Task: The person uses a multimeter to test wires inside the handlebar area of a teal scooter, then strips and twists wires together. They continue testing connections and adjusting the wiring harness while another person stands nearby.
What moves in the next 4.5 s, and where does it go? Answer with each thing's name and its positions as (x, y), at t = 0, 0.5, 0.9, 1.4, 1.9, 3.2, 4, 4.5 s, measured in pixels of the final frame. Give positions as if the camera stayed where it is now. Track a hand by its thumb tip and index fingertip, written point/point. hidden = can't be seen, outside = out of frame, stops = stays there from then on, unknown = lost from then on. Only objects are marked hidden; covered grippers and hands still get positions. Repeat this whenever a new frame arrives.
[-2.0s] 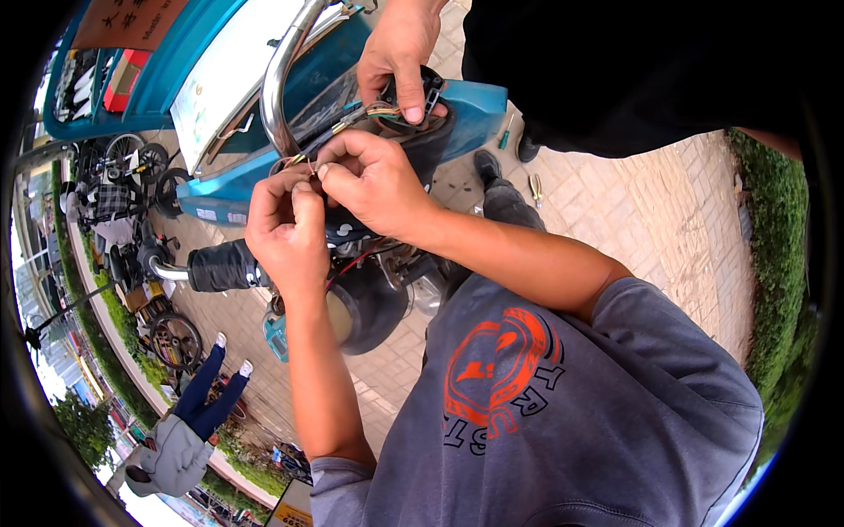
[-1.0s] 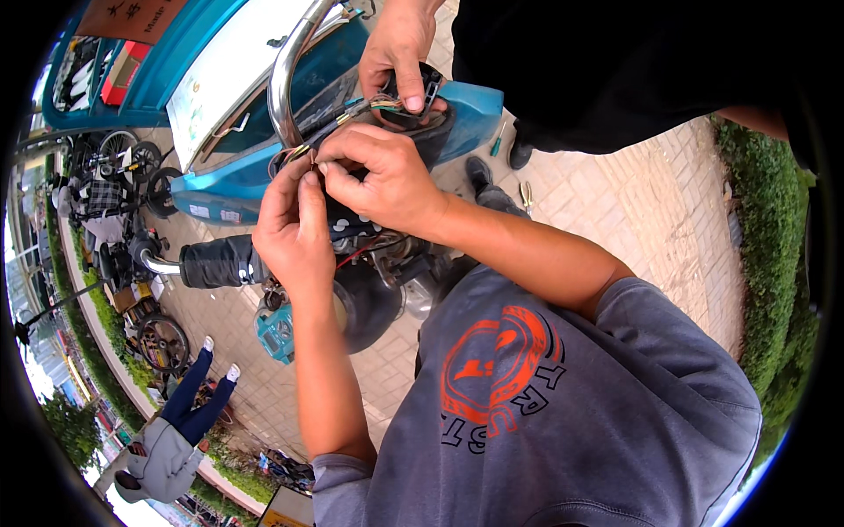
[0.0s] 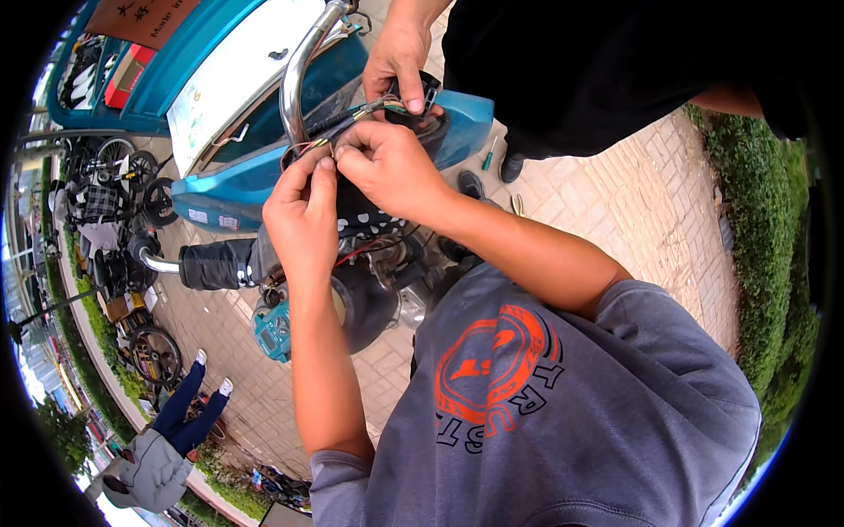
left hand: (324, 161)/(324, 149) (324, 153)/(328, 152) (327, 162)/(332, 151) (329, 167)/(330, 153) (330, 170)/(331, 157) (328, 168)/(329, 155) (343, 165)/(335, 151) (346, 153)/(332, 145)
right hand: (342, 153)/(344, 161) (348, 166)/(343, 149) (344, 153)/(348, 147) (357, 163)/(353, 148) (349, 146)/(343, 163) (347, 153)/(344, 178) (349, 148)/(357, 177) (488, 176)/(479, 195)

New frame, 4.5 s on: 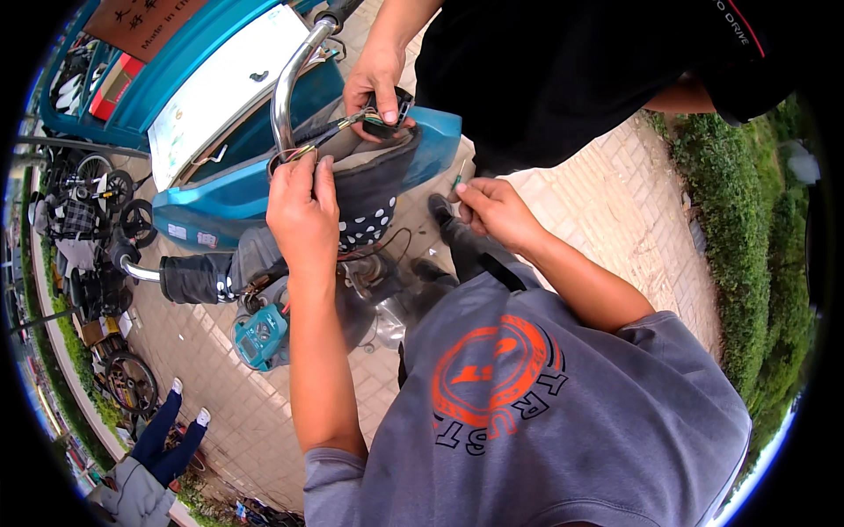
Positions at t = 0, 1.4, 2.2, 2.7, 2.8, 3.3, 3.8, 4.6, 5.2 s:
red multimeter probe: hidden hidden hidden (444, 208) (421, 240) (396, 162) (337, 157) hidden hidden
thin brown switch wire: (314, 154) (282, 147) (284, 172) (284, 172) (284, 172) (284, 172) (317, 157) (329, 139) (330, 138)
left hand: (328, 161)/(315, 153) (300, 148)/(282, 149) (451, 359)/(453, 355) (437, 275)/(423, 259) (439, 242)/(428, 225) (384, 192)/(366, 179) (316, 159)/(321, 150) (330, 142)/(335, 141) (331, 142)/(335, 139)
right hand: (458, 185)/(450, 204) (486, 269)/(488, 269) (381, 246)/(375, 241) (481, 265)/(451, 250) (481, 286)/(450, 275) (383, 159)/(373, 148) (339, 164)/(335, 149) (345, 152)/(342, 145) (348, 152)/(346, 144)

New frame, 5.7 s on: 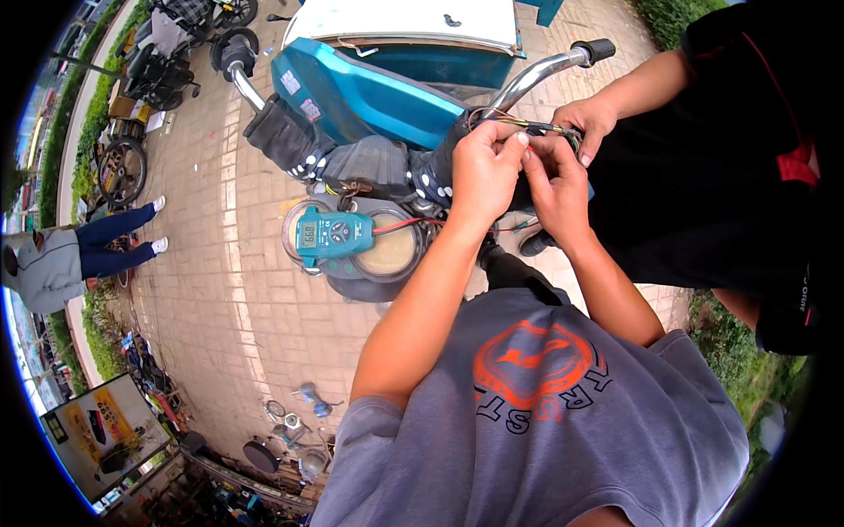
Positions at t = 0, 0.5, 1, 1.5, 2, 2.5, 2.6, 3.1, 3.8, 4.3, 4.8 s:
red multimeter probe: hidden (526, 235) (422, 300) (402, 276) (397, 274) (390, 273) (391, 272) (388, 269) (379, 259) hidden hidden
thin brown switch wire: (521, 132) (471, 110) hidden hidden hidden hidden hidden hidden hidden hidden hidden
left hand: (524, 136)/(522, 136) (491, 287)/(489, 268) (351, 284)/(352, 276) (353, 257)/(351, 243) (372, 235)/(369, 222) (365, 236)/(369, 230) (365, 234)/(371, 228) (362, 219)/(370, 212) (369, 229)/(373, 218) (389, 242)/(385, 224) (401, 251)/(398, 229)
right hand: (527, 152)/(528, 144) (518, 245)/(521, 226) (426, 309)/(424, 297) (404, 284)/(406, 276) (397, 281)/(401, 274) (390, 280)/(394, 274) (390, 280)/(393, 274) (386, 275)/(391, 269) (384, 269)/(384, 263) (409, 290)/(417, 275) (428, 326)/(436, 316)

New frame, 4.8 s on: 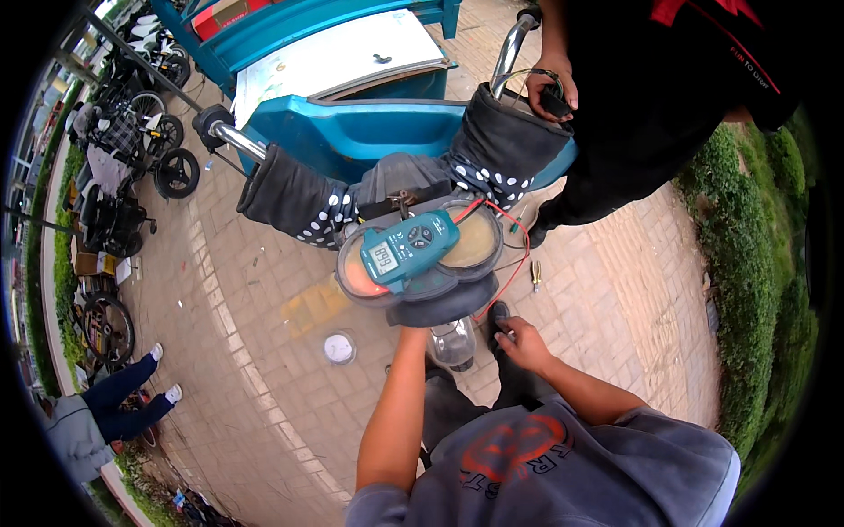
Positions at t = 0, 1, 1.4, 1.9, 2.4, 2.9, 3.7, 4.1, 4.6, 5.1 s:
red multimeter probe: hidden (442, 299) (455, 301) (440, 274) (459, 279) (419, 306) (457, 268) (457, 258) (468, 271) (471, 262)
white plastic wire connector: (476, 267) (476, 267) (476, 267) (476, 267) (476, 267) (476, 267) (476, 267) (469, 272) (461, 278) (463, 271)
left hand: (440, 276)/(427, 257) (397, 250)/(403, 242) (408, 256)/(410, 244) (421, 275)/(396, 233) (429, 262)/(406, 229) (409, 263)/(386, 244) (422, 272)/(396, 240) (418, 270)/(395, 240) stops
right hand: (499, 336)/(501, 324) (446, 307)/(444, 303) (455, 297)/(458, 289) (443, 272)/(447, 263) (452, 280)/(459, 263) (423, 303)/(427, 276) (449, 276)/(454, 253) (454, 260)/(462, 253) (451, 273)/(460, 262) (453, 268)/(460, 252)

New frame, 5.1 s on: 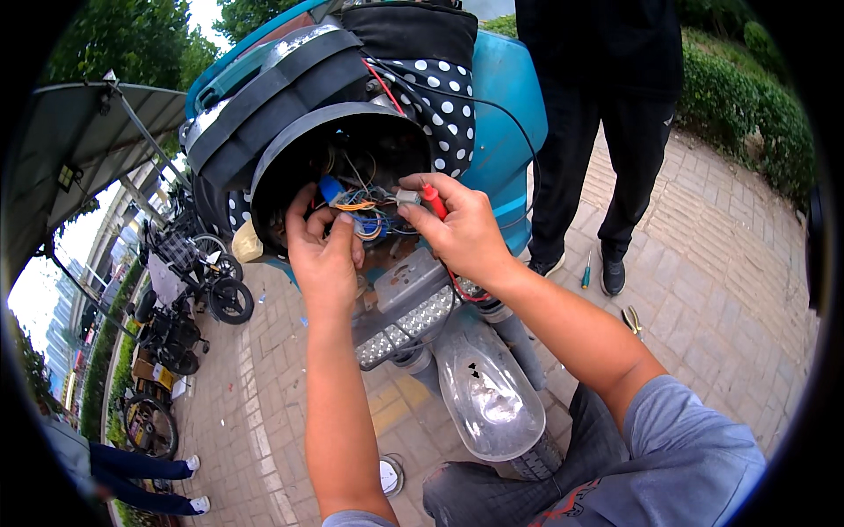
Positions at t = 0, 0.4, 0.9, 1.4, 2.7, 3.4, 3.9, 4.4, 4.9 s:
red multimeter probe: (434, 200) (432, 202) (434, 202) (438, 206) (429, 204) (430, 207) (420, 208) (421, 198) (403, 194)
multicolored wire bundle with blue connectors: (351, 208) (350, 209) (351, 207) (352, 208) (353, 206) (371, 217) (365, 219) (369, 223) (363, 219)
white plastic wire connector: (407, 198) (406, 199) (409, 199) (410, 201) (406, 197) (407, 193) (404, 187) (399, 185) (391, 180)
left hand: (346, 214)/(316, 188) (345, 215)/(315, 189) (346, 214)/(316, 189) (346, 215)/(315, 189) (336, 214)/(313, 196) (357, 204)/(351, 192) (352, 206)/(348, 188) (364, 194)/(368, 181) (354, 181)/(355, 167)
right hand: (403, 212)/(408, 189) (404, 212)/(406, 187) (405, 214)/(407, 187) (407, 215)/(407, 188) (417, 203)/(416, 188) (419, 201)/(414, 184) (414, 198)/(407, 181) (409, 196)/(407, 180) (408, 194)/(403, 181)

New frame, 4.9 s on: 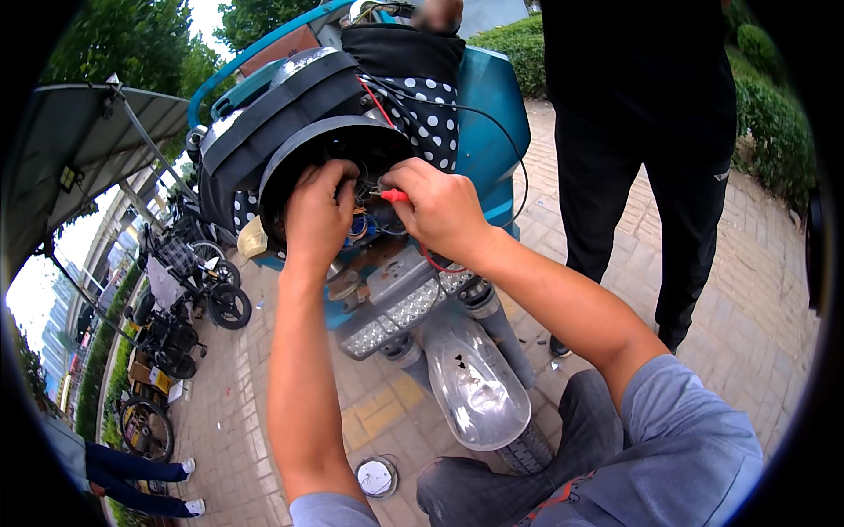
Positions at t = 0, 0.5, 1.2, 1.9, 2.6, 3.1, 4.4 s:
red multimeter probe: (394, 196) (418, 192) (424, 194) (420, 195) (402, 218) (392, 213) (417, 193)
multicolored wire bundle with blue connectors: (359, 219) (371, 222) (372, 227) (338, 198) stops
white plastic wire connector: (384, 183) (387, 191) (386, 189) (369, 196) (361, 196) (372, 204) (372, 213)
left hand: (351, 185)/(352, 172) (360, 190)/(361, 176) (362, 194)/(367, 179) (363, 202)/(360, 181) (372, 210)/(364, 187) (377, 212)/(368, 194) (376, 226)/(366, 204)
right hand: (399, 196)/(395, 184) (396, 196)/(398, 188) (397, 196)/(397, 182) (391, 205)/(384, 188) (398, 223)/(396, 195) (406, 220)/(407, 209) (428, 207)/(421, 172)

